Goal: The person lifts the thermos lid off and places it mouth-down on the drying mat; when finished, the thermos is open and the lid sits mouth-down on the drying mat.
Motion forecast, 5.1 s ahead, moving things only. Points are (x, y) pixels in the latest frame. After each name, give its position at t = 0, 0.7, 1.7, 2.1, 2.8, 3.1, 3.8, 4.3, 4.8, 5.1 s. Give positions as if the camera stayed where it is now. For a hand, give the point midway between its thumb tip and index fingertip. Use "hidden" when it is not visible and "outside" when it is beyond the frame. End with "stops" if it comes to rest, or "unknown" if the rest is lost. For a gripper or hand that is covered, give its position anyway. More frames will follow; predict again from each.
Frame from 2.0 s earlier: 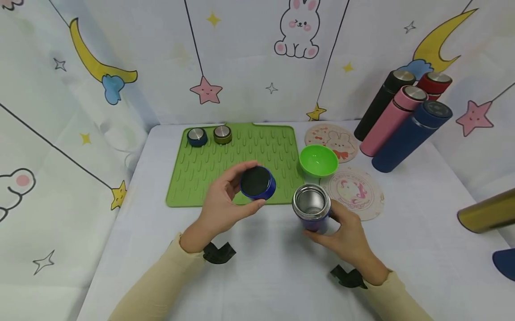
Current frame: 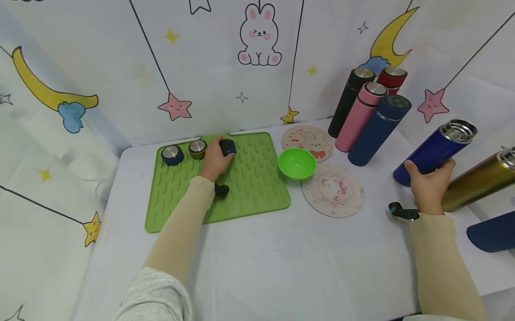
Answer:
glossy royal blue thermos: (432, 154) (443, 151) (421, 168) stops
matte navy thermos: (376, 135) (376, 135) (376, 135) (376, 135) (376, 134) (376, 134) (373, 153) (321, 184) (275, 245) (272, 265)
navy lid with printed black top: (394, 107) (394, 107) (394, 107) (394, 107) (395, 108) (395, 108) (395, 125) (340, 152) (270, 221) (250, 255)
left hand: (229, 144) (226, 141) (228, 148) (225, 172) (231, 214) (232, 215) (235, 215) (251, 209) (260, 225) (261, 251)
right hand: (428, 156) (446, 155) (417, 174) (391, 160) (376, 134) (375, 135) (367, 155) (319, 187) (274, 244) (269, 263)

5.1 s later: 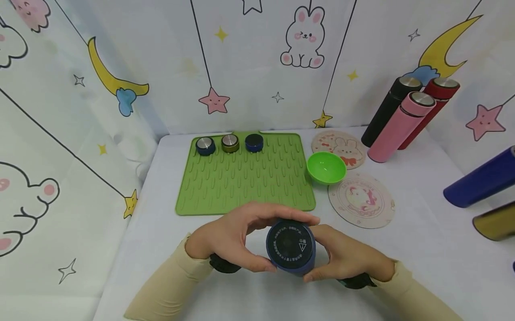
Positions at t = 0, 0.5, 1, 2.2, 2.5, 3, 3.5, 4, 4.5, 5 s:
matte navy thermos: (299, 263) (304, 250) (311, 226) (308, 238) (311, 229) (308, 257) (307, 255) (310, 227) (312, 225) (313, 224)
navy lid with printed black top: (291, 245) (291, 231) (288, 205) (287, 222) (287, 212) (291, 244) (288, 240) (289, 210) stops
left hand: (296, 244) (295, 233) (292, 208) (293, 225) (292, 216) (297, 248) (294, 242) (293, 212) (293, 211) (289, 211)
right hand: (297, 260) (297, 248) (302, 224) (298, 237) (301, 227) (298, 255) (297, 257) (301, 226) (303, 222) (307, 221)

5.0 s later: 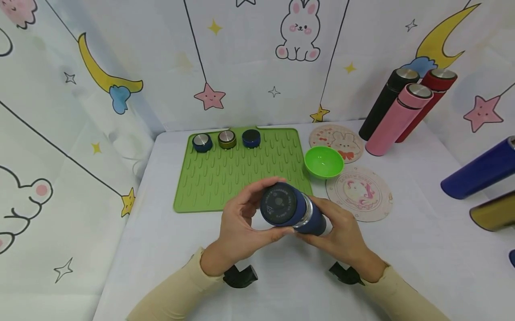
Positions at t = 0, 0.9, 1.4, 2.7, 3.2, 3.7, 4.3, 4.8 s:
matte navy thermos: (311, 219) (343, 207) (376, 192) (453, 141) (464, 135) (464, 134) (462, 138) (462, 138)
navy lid with printed black top: (282, 205) (283, 175) (281, 148) (278, 136) stops
left hand: (285, 207) (287, 174) (286, 147) (281, 133) (280, 131) (279, 130) (275, 141) (249, 198)
right hand: (304, 217) (339, 213) (367, 196) (456, 139) (470, 135) (470, 135) (448, 146) (404, 128)

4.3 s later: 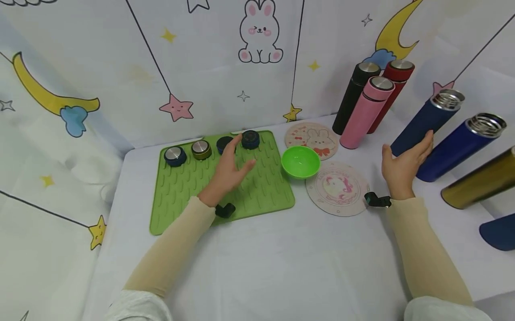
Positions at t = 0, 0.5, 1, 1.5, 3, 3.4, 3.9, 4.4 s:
pink thermos: (363, 116) (363, 116) (364, 116) (364, 121) (275, 240) (270, 278) (275, 276) (279, 239)
pink lid with steel top: (379, 87) (379, 87) (380, 88) (380, 92) (274, 210) (248, 256) (252, 258) (254, 223)
left hand: (249, 147) (227, 209) (235, 229) (234, 230) (260, 213) (266, 254) (263, 256) (261, 223)
right hand: (412, 135) (371, 121) (364, 114) (364, 117) (271, 243) (267, 278) (269, 277) (270, 238)

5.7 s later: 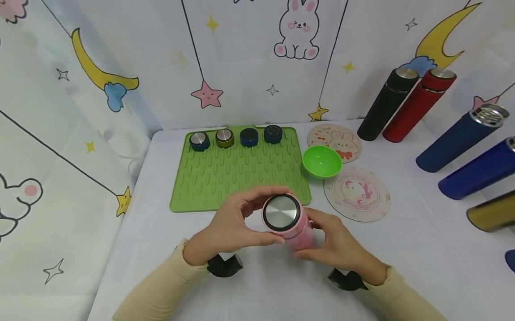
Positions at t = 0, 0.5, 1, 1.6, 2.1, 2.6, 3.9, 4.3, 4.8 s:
pink thermos: (301, 236) (301, 235) (295, 272) (303, 237) (304, 234) (327, 219) (463, 215) (495, 227) (497, 228)
pink lid with steel top: (283, 215) (284, 214) (286, 263) (286, 219) (284, 216) (257, 187) (206, 164) stops
left hand: (287, 218) (289, 217) (293, 266) (294, 221) (289, 216) (262, 187) (208, 161) (205, 159) (203, 160)
right hand: (292, 236) (293, 233) (296, 269) (293, 232) (295, 229) (323, 223) (459, 213) (498, 226) (511, 233)

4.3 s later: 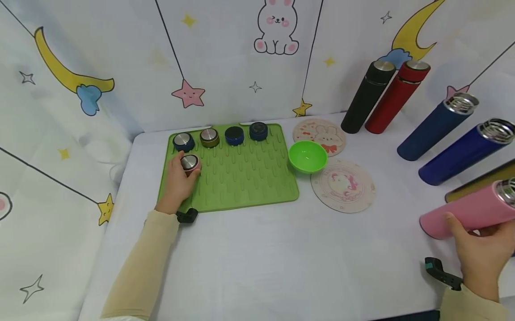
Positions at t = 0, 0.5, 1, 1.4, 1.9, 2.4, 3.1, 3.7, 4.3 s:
red thermos with lid: (397, 97) (397, 97) (397, 97) (397, 97) (397, 98) (396, 98) (397, 133) (325, 197) (275, 255)
left hand: (190, 160) (188, 162) (201, 172) (234, 211) (237, 232) (234, 230) (237, 233) (264, 206) (281, 233)
right hand: (473, 209) (484, 214) unknown

